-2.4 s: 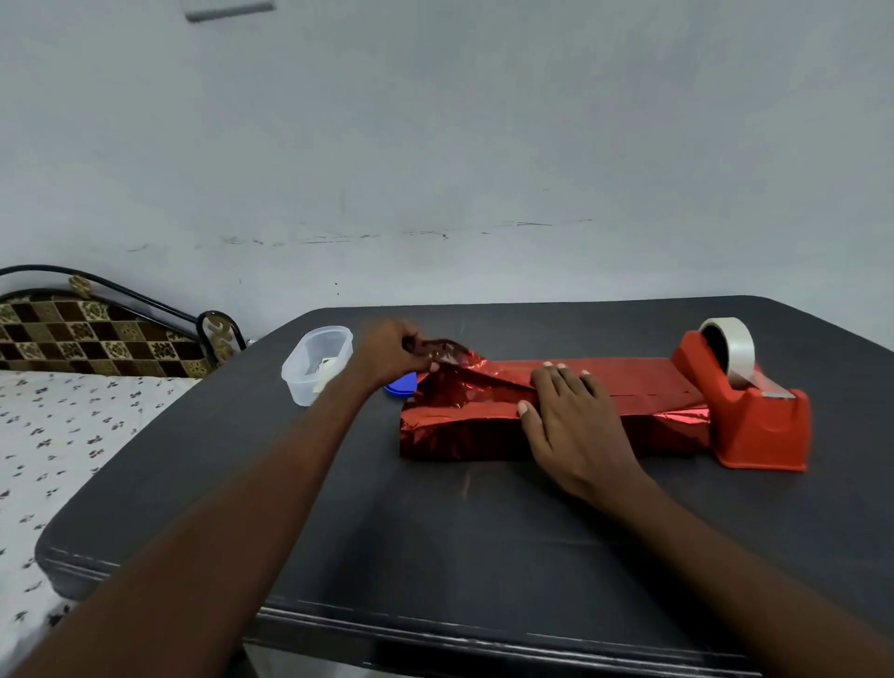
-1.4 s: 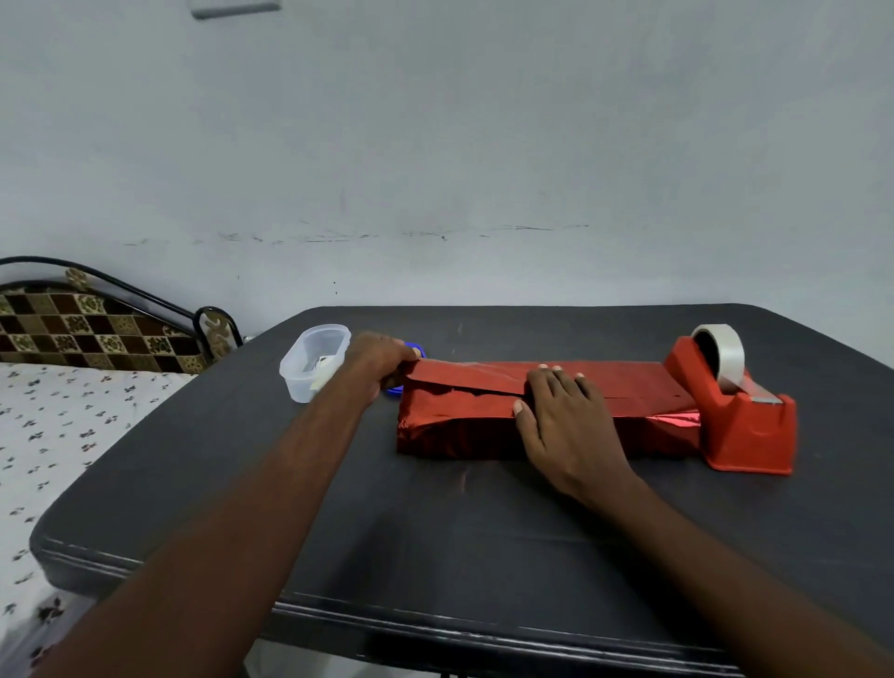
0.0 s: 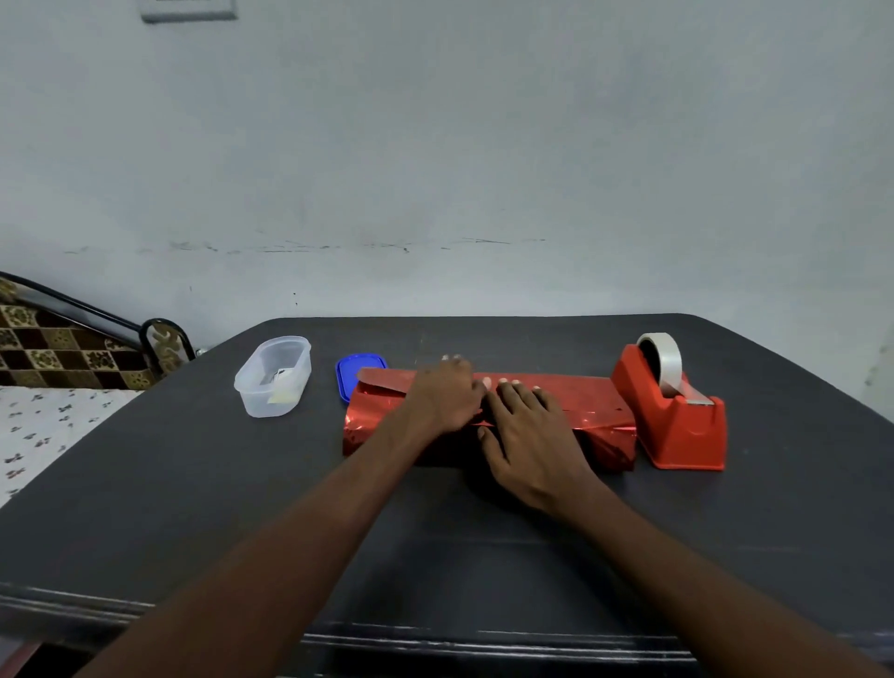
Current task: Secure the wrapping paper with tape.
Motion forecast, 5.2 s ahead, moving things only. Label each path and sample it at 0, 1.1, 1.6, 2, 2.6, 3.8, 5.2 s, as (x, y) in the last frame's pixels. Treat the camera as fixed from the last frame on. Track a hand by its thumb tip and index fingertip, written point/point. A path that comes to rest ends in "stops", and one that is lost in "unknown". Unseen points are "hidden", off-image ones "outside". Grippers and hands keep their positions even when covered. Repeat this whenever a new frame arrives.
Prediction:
left hand: (482, 376)/(467, 366) (486, 395)/(478, 366) (496, 427)/(482, 378) (498, 419)/(484, 372) (488, 402)/(479, 387) (492, 434)/(475, 380) (512, 411)/(493, 374)
right hand: (482, 426)/(487, 391) (509, 426)/(520, 382) (508, 437)/(520, 401) (512, 419)/(502, 376) (524, 427)/(515, 397) (529, 428)/(514, 393) (519, 425)/(504, 390)

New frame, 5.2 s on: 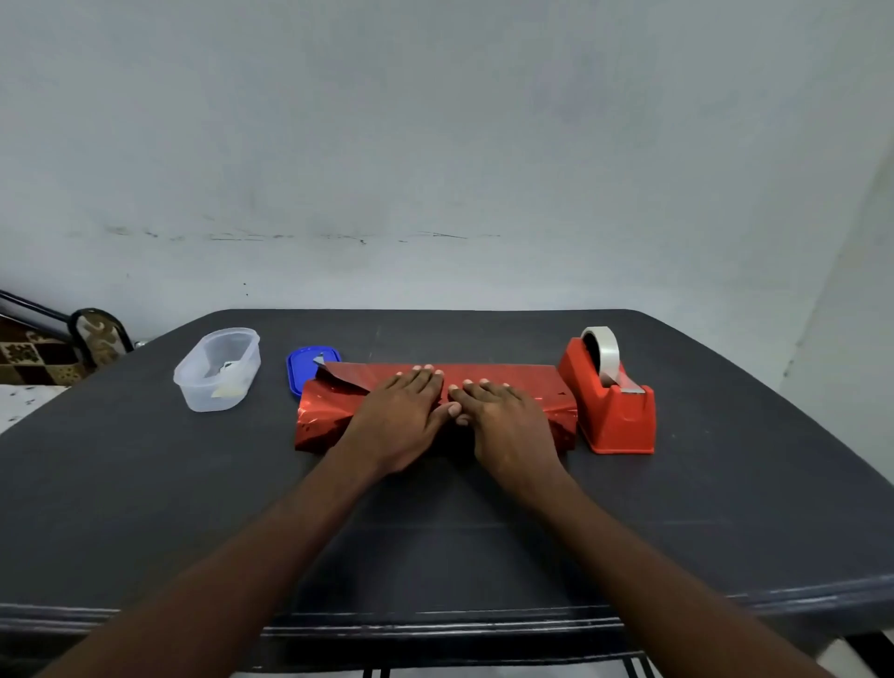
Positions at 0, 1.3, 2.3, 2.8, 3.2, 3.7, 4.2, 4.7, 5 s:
box wrapped in red foil paper: (437, 405) (444, 401) (441, 402) (444, 404) (460, 403) stops
piece of clear tape: hidden hidden (632, 406) (634, 408) (556, 382) (467, 379) (467, 395) hidden hidden
left hand: (457, 401)/(441, 366) (466, 402)/(452, 365) (461, 403)/(448, 365) (463, 402)/(450, 366) (480, 403)/(465, 366) (465, 411)/(446, 366) stops
right hand: (465, 415)/(451, 382) (641, 387)/(649, 388) (629, 401)/(638, 421) (633, 412)/(631, 423) (555, 386)/(560, 393) (469, 378)/(474, 388) (472, 388)/(477, 393) (467, 392)/(456, 372) (470, 388)/(475, 365)

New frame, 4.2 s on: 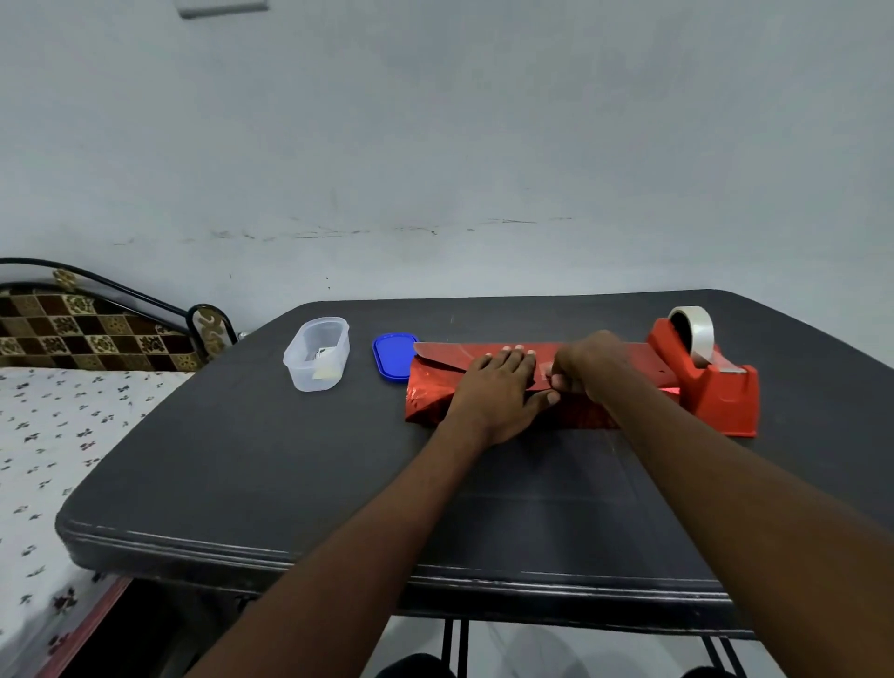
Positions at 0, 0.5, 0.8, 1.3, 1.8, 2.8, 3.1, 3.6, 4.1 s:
piece of clear tape: hidden hidden hidden hidden hidden hidden (739, 371) (733, 391) (696, 366)
left hand: (553, 389)/(531, 347) (551, 392)/(529, 346) (549, 394)/(529, 345) (538, 391)/(529, 344) (539, 396)/(521, 344) (716, 403)/(691, 300) (703, 409)/(685, 304) (695, 409)/(681, 304) (645, 394)/(614, 322)
right hand: (555, 368)/(560, 373) (554, 371)/(541, 352) (557, 367)/(558, 345) (543, 377)/(537, 359) (557, 387)/(558, 367) (716, 355)/(726, 357) (746, 375)/(751, 379) (738, 396)/(737, 403) (708, 363)/(705, 375)

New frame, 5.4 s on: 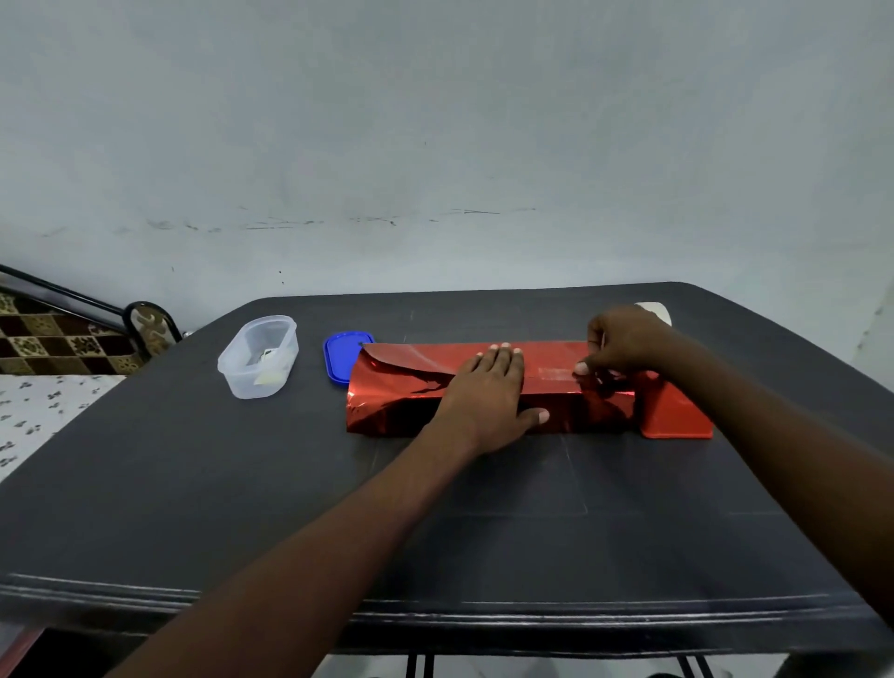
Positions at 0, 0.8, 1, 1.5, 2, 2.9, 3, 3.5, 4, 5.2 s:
piece of clear tape: hidden hidden hidden hidden hidden (697, 393) (695, 395) (693, 396) (642, 368) (437, 357)
left hand: (547, 406)/(520, 342) (549, 404)/(522, 343) (548, 406)/(523, 344) (541, 407)/(516, 344) (627, 385)/(584, 346) (669, 417)/(657, 302) (670, 418)/(655, 304) (653, 428)/(637, 314) (595, 420)/(565, 331) (445, 408)/(424, 347)
right hand: (575, 370)/(601, 357) (552, 393)/(542, 367) (564, 388)/(558, 363) (559, 372)/(561, 361) (703, 366)/(715, 380) (705, 395)/(706, 405) (708, 402)/(704, 412) (695, 413)/(694, 423) (656, 370)/(655, 388) (448, 349)/(455, 359)

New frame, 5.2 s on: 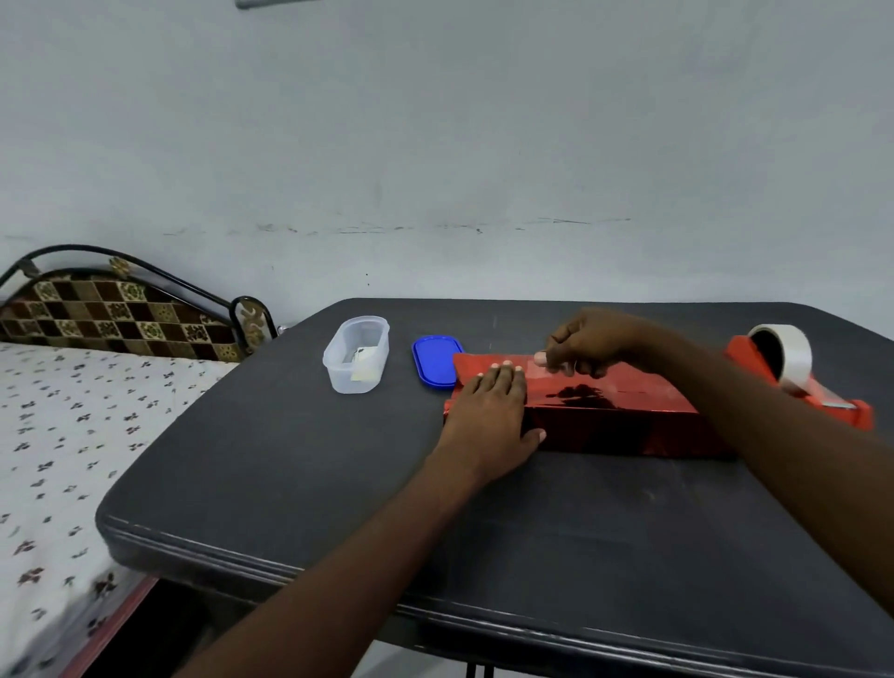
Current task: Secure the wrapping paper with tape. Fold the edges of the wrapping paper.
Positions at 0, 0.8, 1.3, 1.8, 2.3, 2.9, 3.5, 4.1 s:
box wrapped in red foil paper: (594, 404) (604, 403) (602, 404) (592, 403) (592, 406) (624, 356) (634, 307) (633, 337)
left hand: (545, 421)/(523, 357) (538, 424)/(520, 360) (563, 431)/(564, 369) (511, 415)/(508, 374) (598, 366)/(570, 363) (600, 329)/(580, 306) (589, 357)/(576, 285) (676, 218)/(621, 164)
right hand: (549, 361)/(557, 372) (562, 393)/(557, 362) (580, 445)/(570, 386) (597, 414)/(593, 376) (640, 403)/(642, 440) (658, 335)/(677, 317) (669, 343)/(673, 271) (677, 339)/(666, 292)

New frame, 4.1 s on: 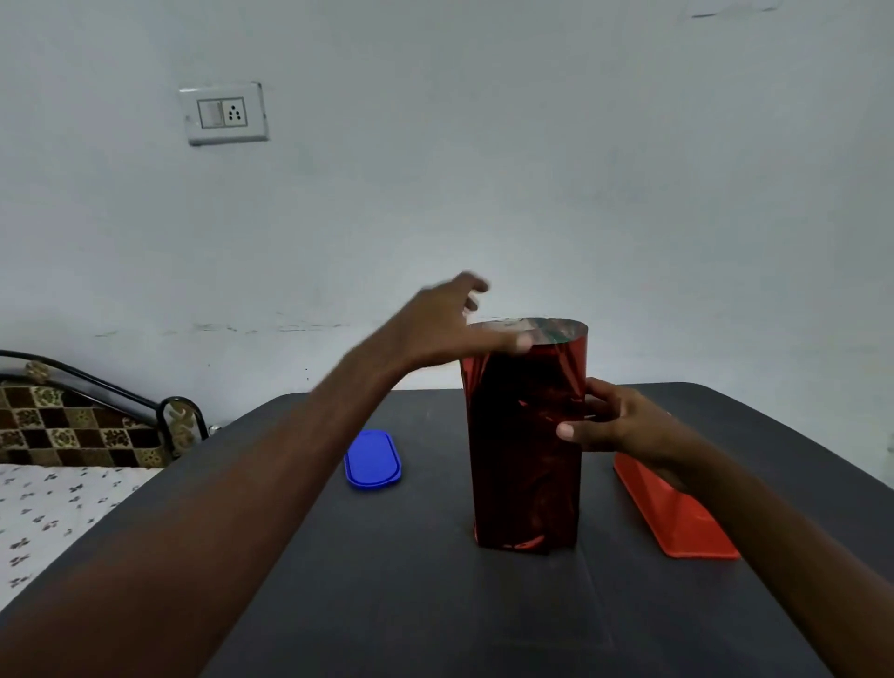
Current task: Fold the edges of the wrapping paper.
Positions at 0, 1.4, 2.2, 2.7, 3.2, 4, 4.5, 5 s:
left hand: (530, 342)/(495, 293) (525, 322)/(529, 319) (464, 372)/(465, 374) (499, 375)/(508, 366) (502, 374)/(511, 365) (519, 381)/(516, 364) (526, 389)/(521, 364) (516, 390)/(510, 366)
right hand: (559, 436)/(552, 392) (566, 427)/(555, 380) (568, 429)/(555, 380) (563, 427)/(549, 381) (537, 382)/(524, 337) (548, 433)/(548, 422) (547, 436)/(545, 425) (574, 417)/(568, 391)

